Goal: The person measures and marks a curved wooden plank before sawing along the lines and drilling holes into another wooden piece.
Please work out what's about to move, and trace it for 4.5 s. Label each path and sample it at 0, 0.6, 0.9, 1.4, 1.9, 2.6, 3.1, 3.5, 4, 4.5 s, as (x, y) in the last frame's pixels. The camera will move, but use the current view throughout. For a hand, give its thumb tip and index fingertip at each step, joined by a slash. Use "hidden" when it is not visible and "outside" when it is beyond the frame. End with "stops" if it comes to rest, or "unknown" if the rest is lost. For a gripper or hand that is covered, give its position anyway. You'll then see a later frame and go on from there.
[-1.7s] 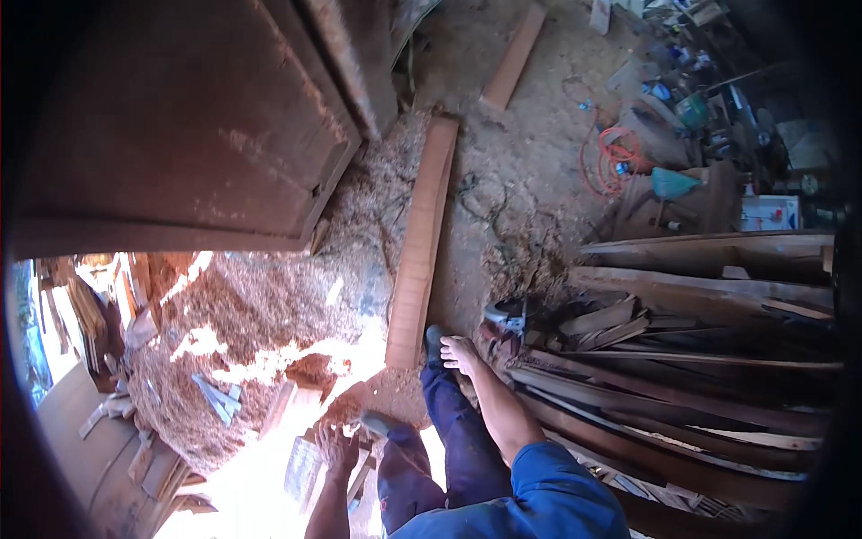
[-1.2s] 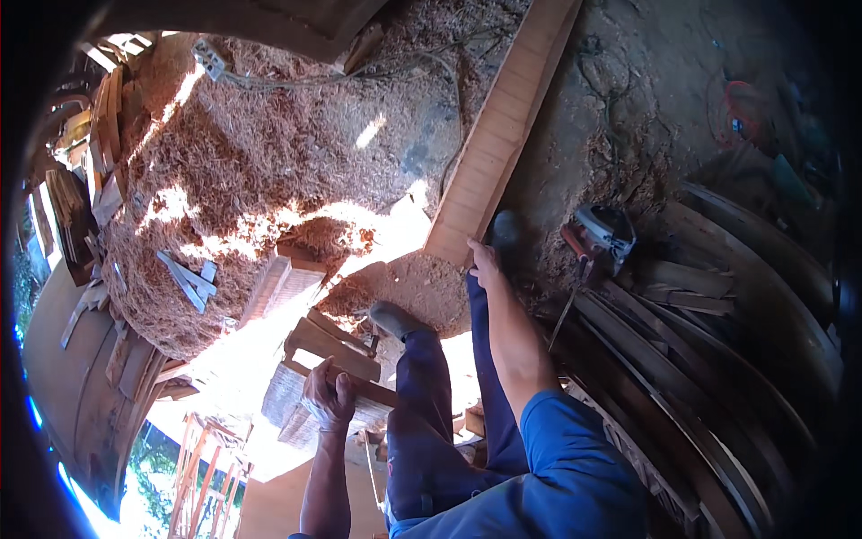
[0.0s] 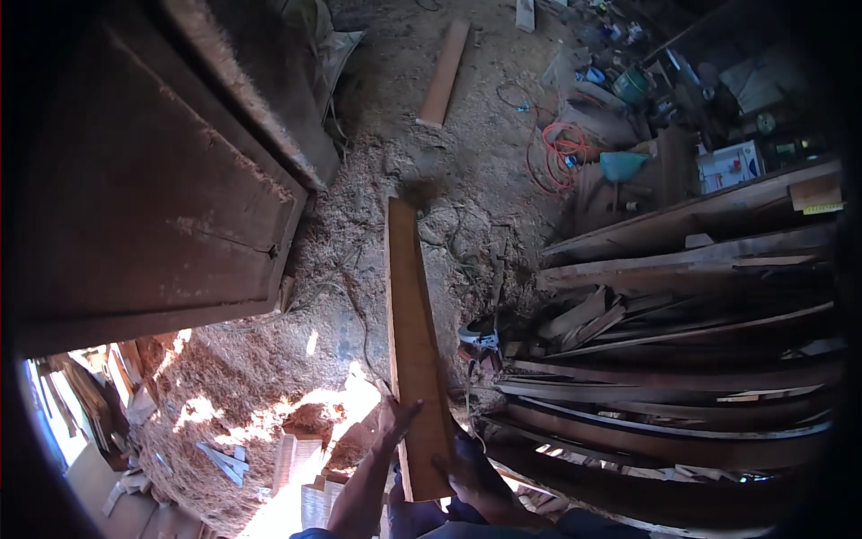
short reddish wooden plank: (415, 344) (443, 151) (434, 68) stops
long wooden plank: (337, 501) (337, 501) (337, 501) (337, 501) (337, 501) outside outside (341, 536) (341, 527) outside
left hand: (419, 402)/(408, 404) (400, 269)/(362, 238) (390, 396)/(368, 373) (411, 515)/(405, 502) outside outside/(415, 535) (421, 531)/(423, 527) (414, 530)/(413, 524) stops
right hand: (432, 461)/(433, 439) (434, 284)/(438, 286) (404, 289)/(411, 292) (425, 447)/(429, 440) (392, 478)/(381, 461) (339, 489)/(330, 468) (341, 478)/(339, 458) (331, 399)/(325, 383) (363, 385)/(369, 360) (362, 387)/(374, 360)

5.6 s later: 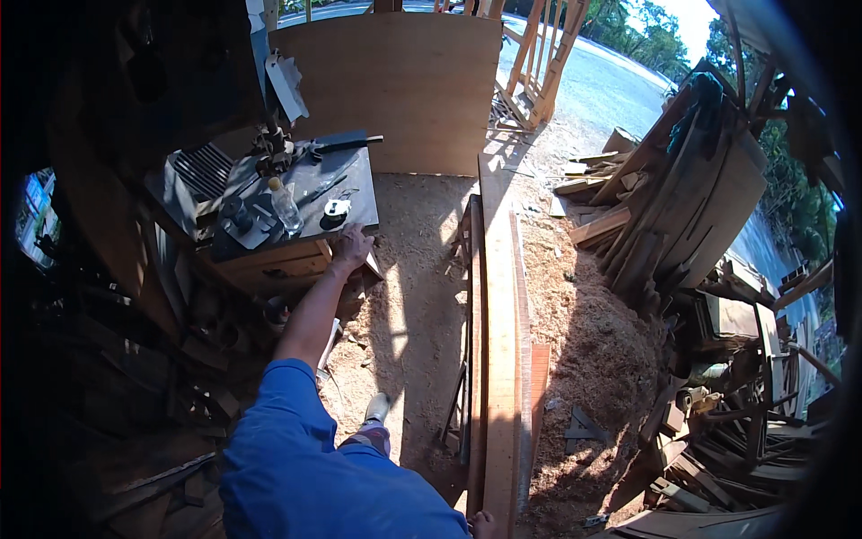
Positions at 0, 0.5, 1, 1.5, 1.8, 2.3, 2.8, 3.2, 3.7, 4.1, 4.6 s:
tape measure: (334, 213) (333, 203) (399, 287) (487, 419) (493, 432) (493, 368) (466, 393) (476, 396) (485, 394) (480, 330) (490, 312)
orange pencil: hidden hidden (703, 538) (491, 424) (498, 440) outside (465, 516) (485, 530) (486, 525) (468, 494) (467, 354)
left hand: (372, 239)/(364, 227) (349, 218)/(345, 206) (400, 296)/(396, 284) (475, 423)/(479, 417) (479, 425)/(482, 417) (472, 357)/(465, 352) (464, 397)/(463, 398) (476, 396)/(471, 389) (484, 401)/(477, 391) (476, 332)/(473, 328) (487, 312)/(484, 312)
right hand: (486, 506)/(486, 502) (721, 501)/(766, 468) outside (476, 425)/(484, 419) (479, 435)/(481, 438) outside (470, 505)/(463, 502) (488, 519)/(481, 520) (489, 514)/(483, 515) (468, 490)/(464, 487) (460, 353)/(466, 359)

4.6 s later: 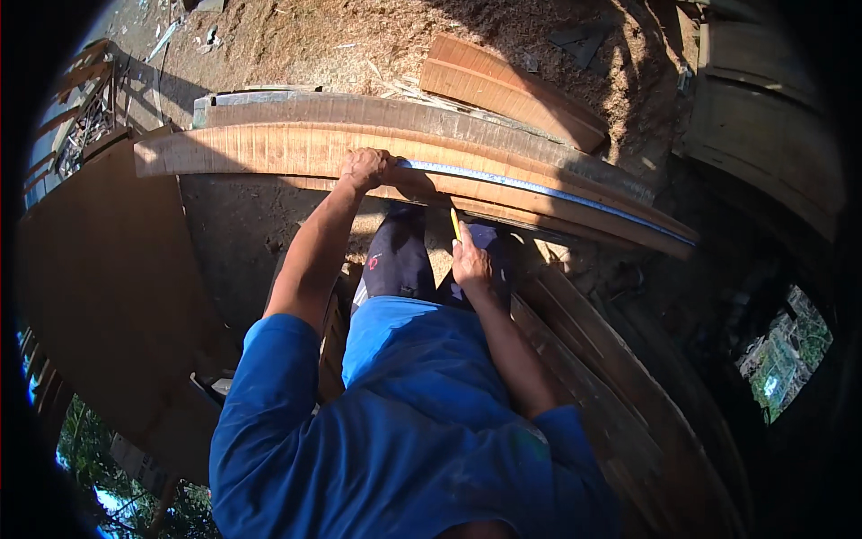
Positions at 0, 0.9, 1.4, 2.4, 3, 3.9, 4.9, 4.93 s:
long wooden plank: (411, 159) (411, 159) (411, 159) (411, 159) (411, 159) (411, 159) (487, 177) (495, 179)
tape measure: (389, 164) (391, 157) (389, 155) (407, 242) (433, 317) (266, 413) hidden hidden
orange pencil: (455, 224) (457, 186) (453, 196) (504, 248) (547, 261) (450, 242) (528, 334) (527, 333)
left hand: (387, 163)/(384, 161) (394, 158)/(386, 155) (395, 155)/(385, 153) (404, 254)/(402, 243) (440, 336)/(438, 316) (277, 390)/(253, 394) (349, 188)/(372, 126) (350, 187)/(375, 127)
right hand: (455, 242)/(462, 225) (451, 206)/(457, 187) (447, 216)/(454, 197) (480, 262)/(482, 263) (539, 269)/(532, 269) (451, 270)/(450, 251) (512, 345)/(514, 337) (512, 344)/(513, 336)

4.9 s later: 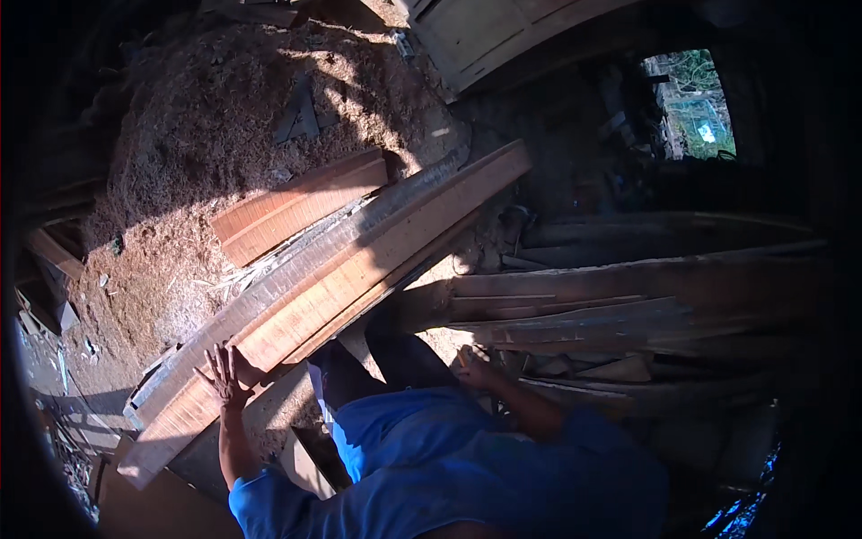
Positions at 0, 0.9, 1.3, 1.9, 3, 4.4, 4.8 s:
long wooden plank: (337, 283) (381, 244) (434, 205) (403, 225) (448, 194) stops
orange pencil: (462, 358) (481, 283) (502, 271) (484, 252) (316, 129) (456, 230) (460, 225)
gray triangular carpenter's square: (299, 113) (299, 113) (299, 113) (299, 113) (292, 124) (430, 215) (438, 206)
left hand: (255, 395)/(226, 347) (341, 303)/(334, 251) (411, 247)/(407, 198) (429, 235)/(420, 191) (400, 224)/(373, 214) (420, 223)/(383, 197) (434, 222)/(408, 185)
right hand: (460, 377)/(456, 370) (484, 303)/(478, 300) (507, 283)/(500, 280) (497, 263)/(485, 258) (303, 136)/(307, 138) (449, 235)/(448, 244) (451, 228)/(452, 236)

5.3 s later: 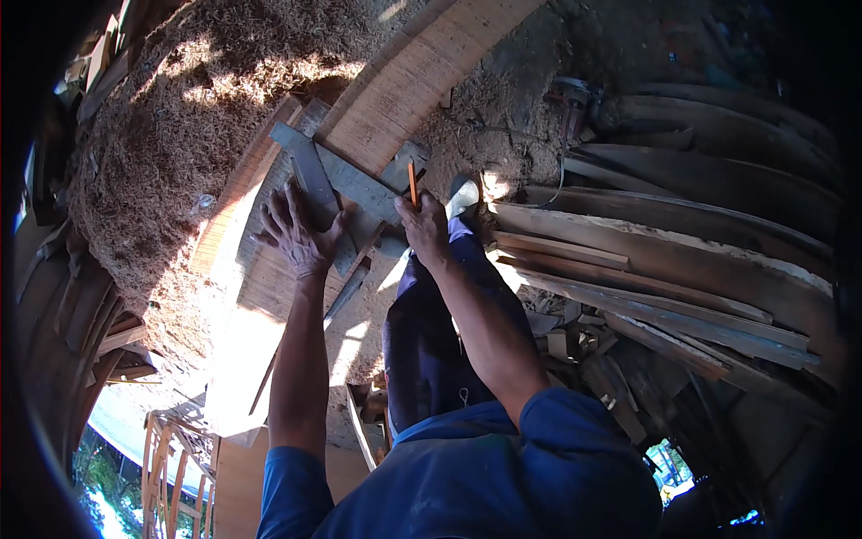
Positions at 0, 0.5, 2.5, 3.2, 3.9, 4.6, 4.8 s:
gray triangular carpenter's square: (337, 193) (337, 192) (329, 201) (320, 240) (329, 182) stops
red and gray circular saw: (570, 105) (570, 105) (570, 105) (546, 114) (508, 131) (450, 215) (445, 216)
left hand: (348, 214)/(290, 183) (346, 216)/(295, 185) (343, 230)/(284, 205) (343, 252)/(276, 221) (350, 220)/(297, 188) (346, 214)/(295, 183) (346, 213)/(295, 182)

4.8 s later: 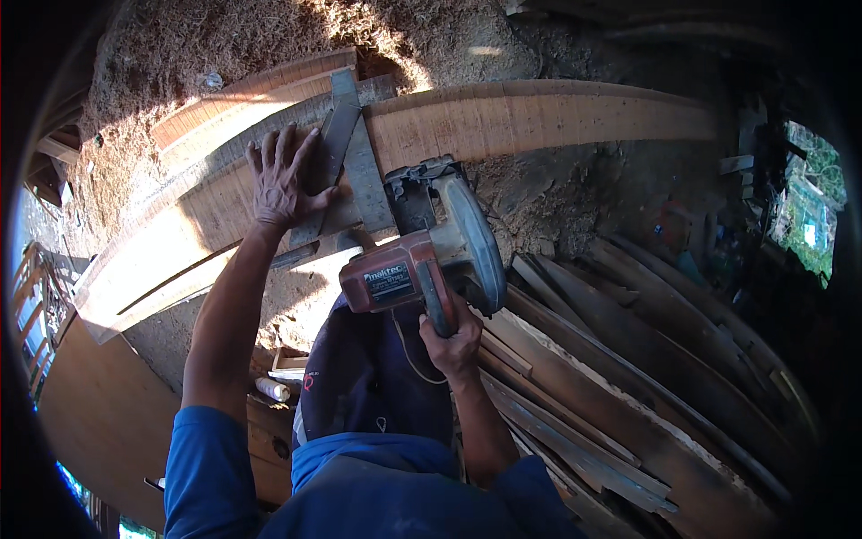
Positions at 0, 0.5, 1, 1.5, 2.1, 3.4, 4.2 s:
right hand: (427, 316)/(437, 287) (425, 315)/(435, 284) (429, 314)/(438, 294) (421, 301)/(430, 284) (425, 305)/(431, 292) (440, 292)/(451, 249) (427, 301)/(434, 295)

